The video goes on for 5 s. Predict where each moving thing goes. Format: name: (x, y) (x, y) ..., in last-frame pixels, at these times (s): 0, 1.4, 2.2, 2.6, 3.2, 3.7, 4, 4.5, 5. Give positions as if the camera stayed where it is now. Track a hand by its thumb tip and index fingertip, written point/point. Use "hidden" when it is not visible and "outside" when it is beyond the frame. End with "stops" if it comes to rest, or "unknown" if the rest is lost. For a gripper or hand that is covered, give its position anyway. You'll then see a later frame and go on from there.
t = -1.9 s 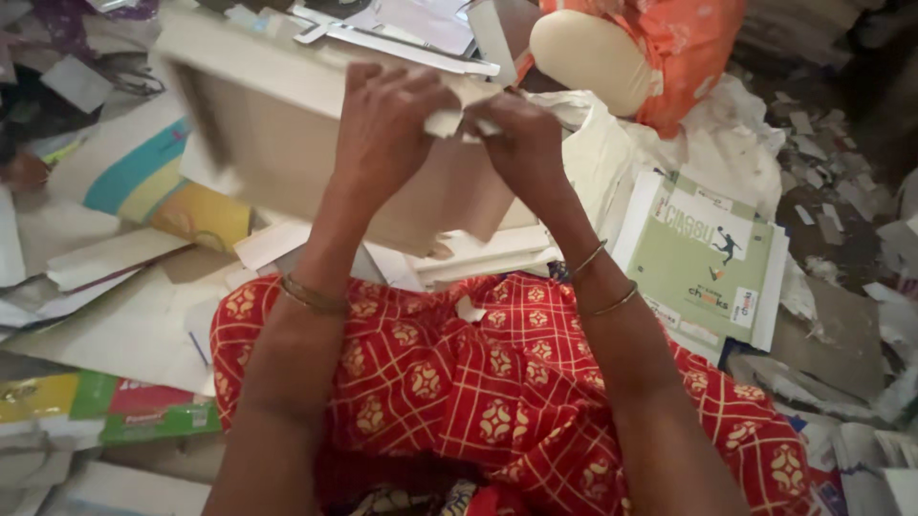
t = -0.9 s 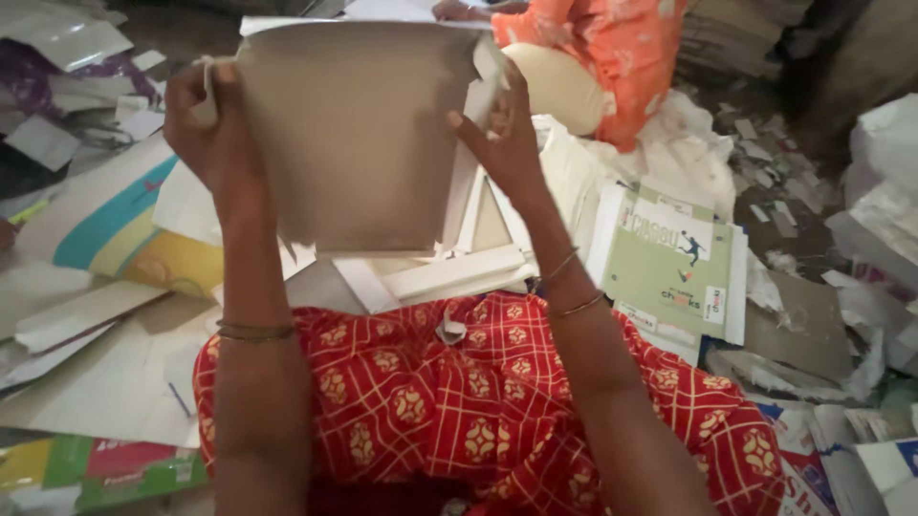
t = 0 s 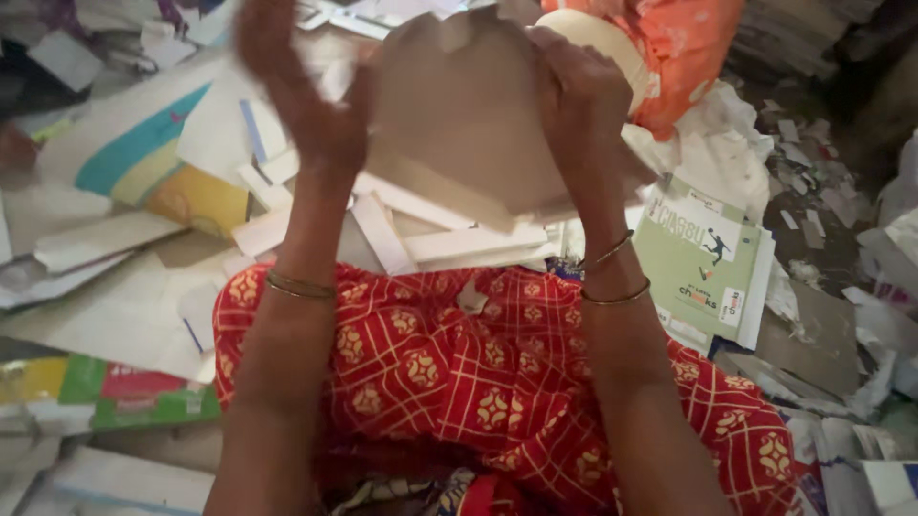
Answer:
green My Little Cheeks cardboard box: (473, 115) (547, 129) (558, 106) (553, 103) (491, 126) (406, 166) (460, 106) (442, 47) (464, 56)
left hand: (366, 41)/outside (194, 62)/(187, 70) (402, 172)/(388, 83) (438, 186)/(404, 74) (340, 100)/(338, 111) (308, 82)/(338, 76) (323, 118)/(320, 45) (289, 104)/(255, 0) (317, 103)/(305, 20)
right hand: (542, 55)/(537, 37) (526, 81)/(530, 73) (747, 41)/(745, 46) (704, 39)/(740, 26) unknown

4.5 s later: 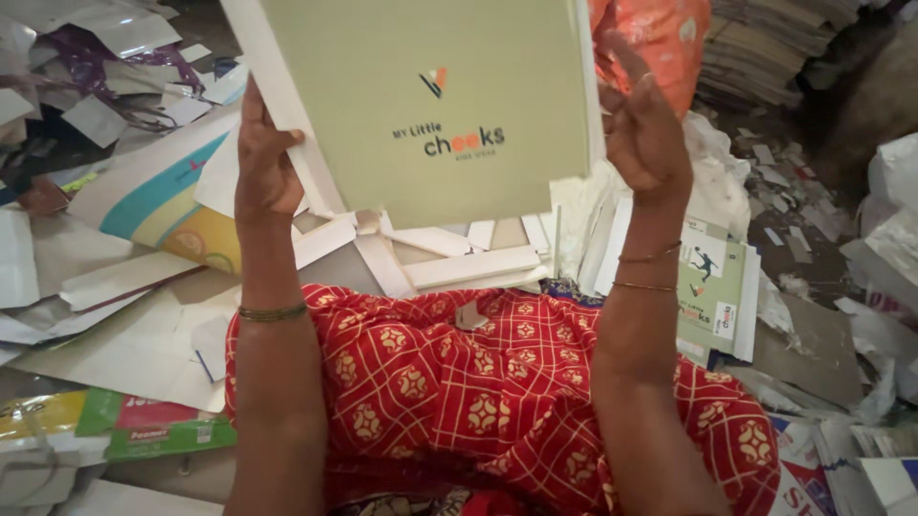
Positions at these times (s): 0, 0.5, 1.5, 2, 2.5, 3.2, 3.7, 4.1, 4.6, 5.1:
green My Little Cheeks cardboard box: (430, 86) (453, 93) (587, 75) (627, 56) (667, 70) (709, 87) (741, 79) (684, 182) (638, 219) (650, 252)
left hand: (297, 144)/(266, 58) (323, 142)/(310, 71) (454, 43)/(473, 46) unknown
right hand: (636, 80)/(617, 35) (572, 104)/(592, 57) (688, 79)/(699, 73) (794, 50)/(823, 10) (820, 76)/(848, 53) (847, 108)/(882, 96) (813, 120)/(836, 106) (758, 212)/(775, 203) (702, 253)/(707, 246) (688, 244)/(694, 233)

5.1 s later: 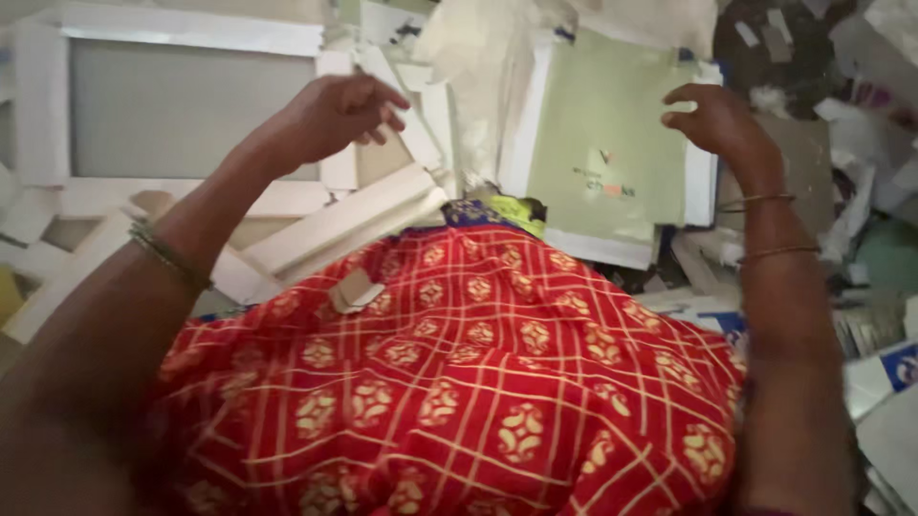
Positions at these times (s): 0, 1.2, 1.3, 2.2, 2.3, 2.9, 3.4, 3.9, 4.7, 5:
blue and beige Ben Kid cardboard box: (186, 112) (186, 112) (186, 112) (215, 130) (221, 131) (185, 54) (185, 73) (224, 87) (99, 176) (55, 242)
left hand: (386, 111)/(403, 104) (327, 178)/(346, 170) (305, 138)/(319, 127) (162, 95)/(102, 75) (158, 98)/(88, 71) (24, 11)/(9, 2) (77, 19)/outside (25, 40)/(63, 22) (96, 62)/(142, 45) (153, 88)/(182, 75)
right hand: (666, 118)/(673, 99) (412, 139)/(426, 93) (397, 155)/(398, 107) (403, 124)/(421, 70) (404, 118)/(426, 70) (425, 9)/outside outside outside (364, 14)/outside (355, 86)/outside

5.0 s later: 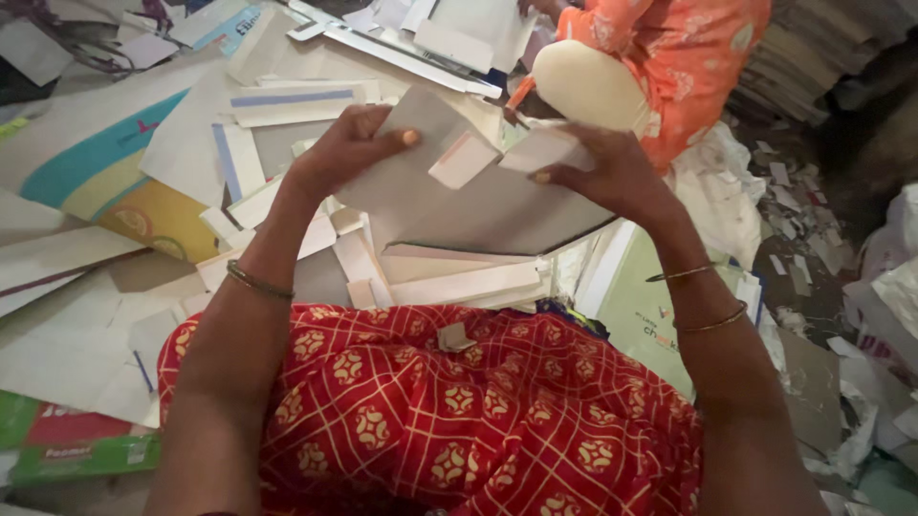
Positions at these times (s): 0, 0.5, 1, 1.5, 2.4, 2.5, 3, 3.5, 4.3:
blue and beige Ben Kid cardboard box: (480, 186) (481, 166) (518, 153) (565, 135) (503, 127) (508, 128) (499, 156) (478, 125) (491, 147)
small pale cardboard flap: hidden hidden (427, 124) (406, 143) (418, 243) stops
left hand: (415, 135)/(419, 134) (409, 93)/(384, 79) (456, 129)/(448, 138) (433, 140)/(434, 146) (414, 101)/(388, 75) (410, 99)/(394, 74) (383, 94)/(391, 78) (363, 88)/(360, 66) (330, 77)/(331, 62)
right hand: (541, 174)/(551, 122) (525, 167)/(518, 142) (540, 157)/(518, 138) (606, 106)/(581, 87) (605, 93)/(617, 58) (617, 88)/(633, 51) (635, 84)/(648, 51) (564, 123)/(652, 56) (625, 102)/(626, 74)

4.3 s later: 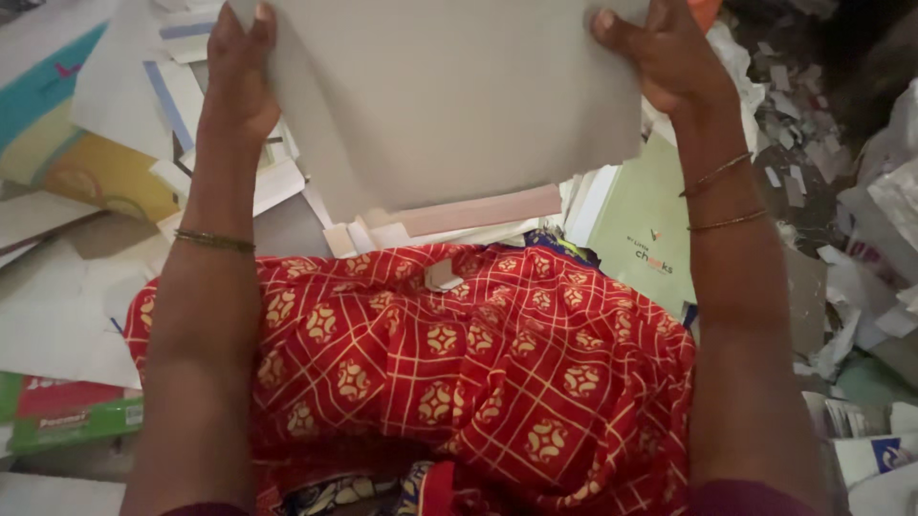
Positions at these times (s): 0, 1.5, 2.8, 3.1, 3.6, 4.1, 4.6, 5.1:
blue and beige Ben Kid cardboard box: (452, 86) (501, 43) (417, 148) (433, 151) (432, 114) (429, 115) (427, 99) (433, 98)
left hand: (266, 22)/(266, 4) (406, 122)/(406, 89) (266, 97)/(294, 86) (221, 46)/(289, 49) (298, 76)/(260, 24) (299, 77)/(259, 30) (282, 72)/(264, 35) (260, 67)/(267, 40)
right hand: (598, 19)/outside (628, 13)/outside (543, 92)/(531, 69) (549, 99)/(538, 72) (569, 54)/outside (543, 81)/(556, 29) (559, 62)/(563, 31) (583, 59)/(579, 38)

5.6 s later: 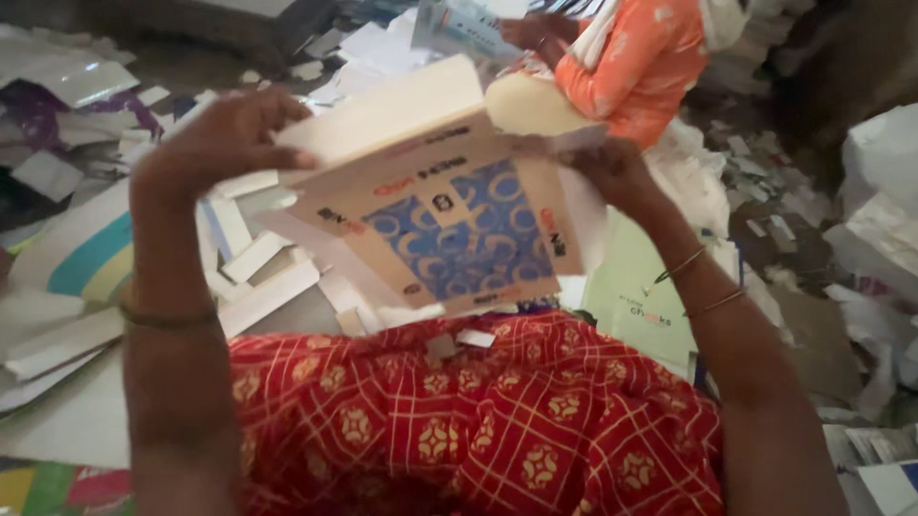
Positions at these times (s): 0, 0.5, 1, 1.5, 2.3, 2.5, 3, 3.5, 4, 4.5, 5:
blue and beige Ben Kid cardboard box: (452, 215) (448, 209) (445, 139) (445, 145) (528, 167) (700, 194) (669, 244) (673, 278) (651, 292) stops
left hand: (312, 158)/(315, 115) (327, 121)/(329, 79) (236, 111)/(210, 58) (257, 142)/(240, 113) (284, 190)/(291, 166) (296, 192)/(305, 162) (322, 219)/(326, 198) (318, 232)/(325, 213) (314, 236)/(324, 219) (367, 252)/(367, 223) (393, 256)/(393, 214)
right hand: (566, 157)/(568, 162) (574, 153)/(578, 144) (674, 139)/(621, 130) (666, 139)/(611, 115) (692, 187)/(700, 180) (779, 242)/(799, 228) (689, 323)/(706, 317) (638, 350)/(649, 338) (639, 359)/(656, 346) (656, 285)/(648, 276) (406, 327)/(387, 313)

